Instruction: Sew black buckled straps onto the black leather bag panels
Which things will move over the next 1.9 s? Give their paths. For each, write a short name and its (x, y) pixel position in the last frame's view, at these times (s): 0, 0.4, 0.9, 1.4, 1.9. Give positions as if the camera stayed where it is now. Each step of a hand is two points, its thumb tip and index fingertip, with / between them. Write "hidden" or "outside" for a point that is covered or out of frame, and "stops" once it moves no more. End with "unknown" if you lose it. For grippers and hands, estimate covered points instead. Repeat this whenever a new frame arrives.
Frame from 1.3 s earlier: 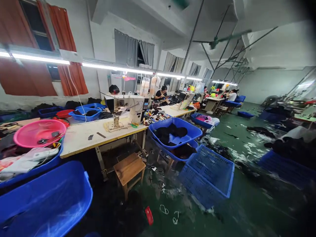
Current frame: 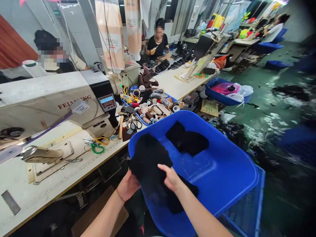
stack of black bag panels: (149, 165) (146, 165) (135, 169) (136, 172) (139, 168)
curved black panel pieces: (188, 140) (188, 140) (184, 135) (179, 143) (165, 143)
dark grey folded panel: hidden (159, 148) (159, 148) (159, 148) (165, 157)
left hand: (132, 167)/(144, 170) (143, 172)/(140, 167) (132, 179)/(130, 175) (134, 183)/(131, 177) (138, 179)/(137, 174)
right hand: (158, 164)/(157, 162) (172, 152)/(170, 153) (197, 132)/(194, 132) (185, 140)/(190, 141) (165, 149)/(163, 152)

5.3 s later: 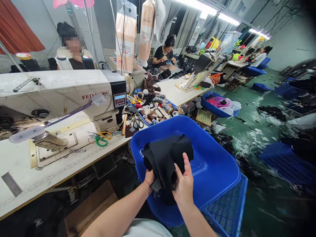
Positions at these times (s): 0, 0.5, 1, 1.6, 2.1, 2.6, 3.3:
stack of black bag panels: (162, 163) (162, 168) (163, 166) (159, 165) (154, 166) (132, 155) (150, 164)
flat black panel piece: (169, 196) (169, 196) (169, 196) (169, 196) (169, 196) (170, 184) hidden
right hand: (174, 163)/(184, 154) (165, 175)/(179, 168) (165, 171)/(168, 172) (164, 161)/(175, 149) (152, 170)/(150, 163) (180, 169)/(181, 165) (158, 146)/(158, 134)

